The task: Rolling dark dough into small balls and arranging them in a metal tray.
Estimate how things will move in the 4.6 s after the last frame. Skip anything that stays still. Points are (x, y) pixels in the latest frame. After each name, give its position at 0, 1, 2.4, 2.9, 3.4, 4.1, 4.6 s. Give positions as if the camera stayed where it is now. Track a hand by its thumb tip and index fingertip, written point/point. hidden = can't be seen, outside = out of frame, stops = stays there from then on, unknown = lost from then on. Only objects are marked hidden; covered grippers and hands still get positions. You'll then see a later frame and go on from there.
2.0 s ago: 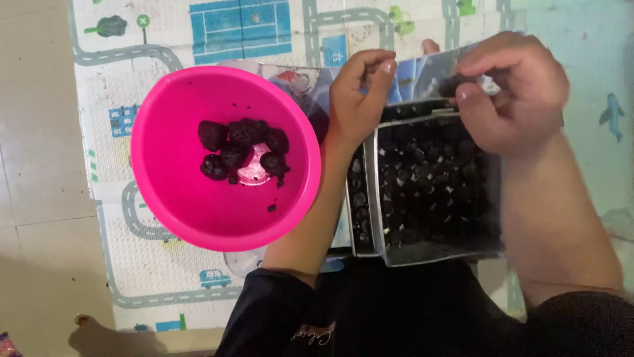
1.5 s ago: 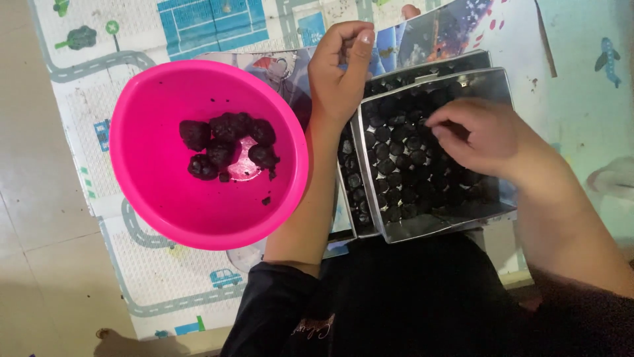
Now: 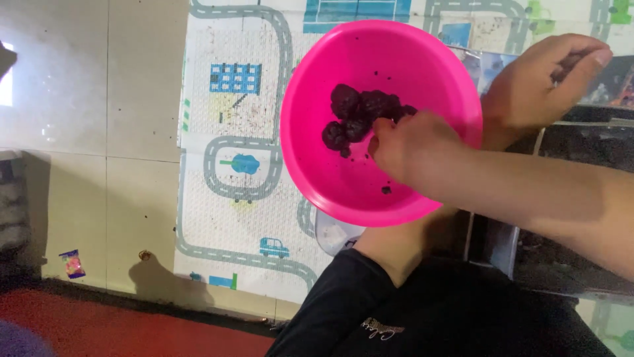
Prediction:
left hand: (597, 61)/(602, 50) (596, 63)/(605, 50) (605, 53)/(612, 42) (609, 50)/(612, 40) (613, 50)/(611, 38) (623, 46)/(623, 36) (618, 44)/(616, 35)
right hand: (379, 142)/(393, 135) (379, 178)/(362, 167) (378, 186)/(387, 182) (392, 180)/(396, 186) (403, 181)/(399, 181) (363, 174)/(342, 170) (378, 165)/(375, 165)

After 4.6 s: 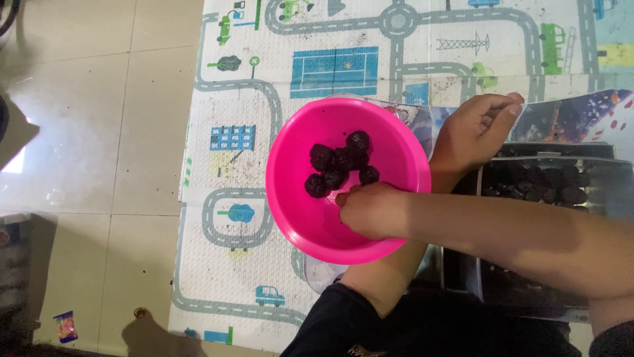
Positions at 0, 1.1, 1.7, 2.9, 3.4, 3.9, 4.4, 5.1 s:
dark dough lump: hidden hidden hidden hidden hidden hidden (355, 219) (534, 66)
left hand: (513, 115)/(514, 109) (513, 113)/(515, 107) (513, 114)/(514, 107) (511, 115)/(512, 108) (513, 110)/(515, 106) (515, 109)/(515, 104) (518, 108)/(516, 103) (493, 83)/(490, 57)
right hand: (358, 215)/(356, 215) (359, 211)/(358, 206) (356, 212)/(361, 206) (357, 211)/(360, 215) (365, 210)/(369, 217) (360, 204)/(363, 209) (358, 229)/(352, 233) (546, 64)/(545, 44)

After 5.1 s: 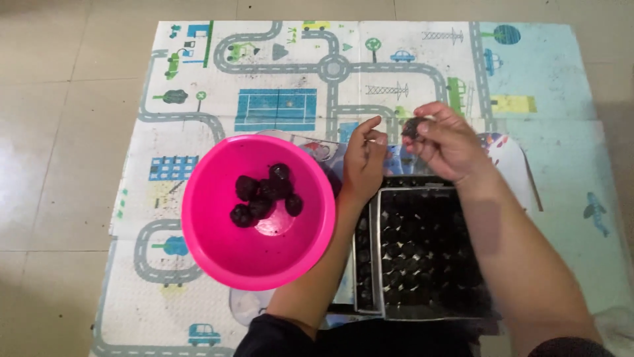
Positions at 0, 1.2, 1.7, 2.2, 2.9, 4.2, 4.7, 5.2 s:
dark dough lump: (414, 128) (398, 135) (394, 134) (398, 137) (398, 138) (395, 143) (392, 142) (389, 141)
left hand: (380, 141)/(378, 120) (398, 145)/(391, 134) (392, 142)/(390, 130) (394, 144)/(395, 140) (394, 143)/(393, 130) (387, 143)/(393, 141) (384, 142)/(395, 155) (390, 144)/(396, 146)
right hand: (422, 127)/(420, 111) (402, 134)/(403, 126) (402, 139)/(399, 123) (394, 140)/(397, 123) (391, 143)/(396, 129) (391, 145)/(394, 129) (386, 145)/(388, 136) (386, 146)/(384, 124)

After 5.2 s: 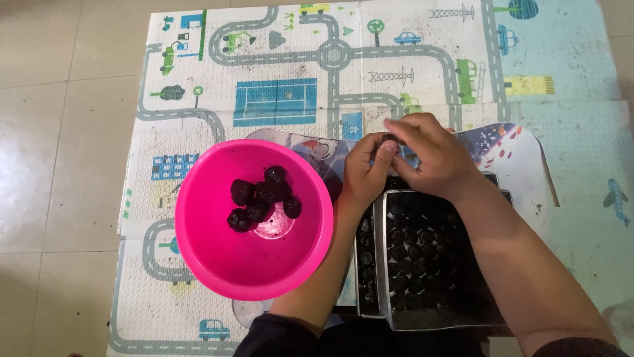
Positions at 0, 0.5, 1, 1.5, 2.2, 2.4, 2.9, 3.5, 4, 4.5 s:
left hand: (391, 143)/(398, 143) (391, 145)/(402, 149) (392, 143)/(400, 157) (394, 143)/(399, 157) (395, 144)/(398, 152) (401, 147)/(405, 157) (399, 148)/(403, 156) (391, 145)/(395, 144) (386, 140)/(396, 160) (385, 139)/(395, 165)
right hand: (387, 146)/(384, 123) (394, 149)/(393, 134) (391, 152)/(389, 138) (393, 149)/(391, 136) (394, 147)/(388, 133) (394, 148)/(395, 138) (395, 147)/(389, 136) (392, 147)/(385, 129) (386, 155)/(389, 132) (389, 152)/(389, 141)

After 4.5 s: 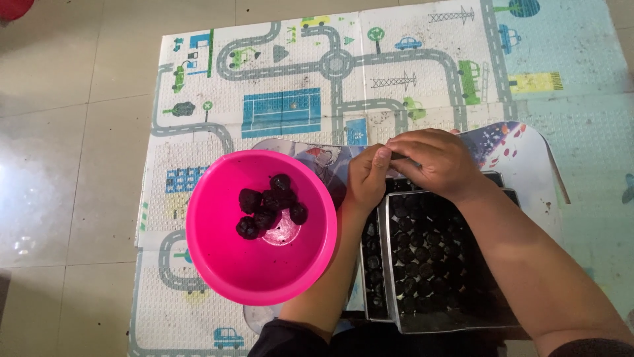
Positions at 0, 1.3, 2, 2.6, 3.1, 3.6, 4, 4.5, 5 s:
left hand: (385, 146)/(397, 171) (393, 150)/(400, 154) (393, 148)/(401, 153) (391, 152)/(398, 164) (393, 150)/(401, 159) (406, 159)/(404, 158) (397, 153)/(403, 161) stops

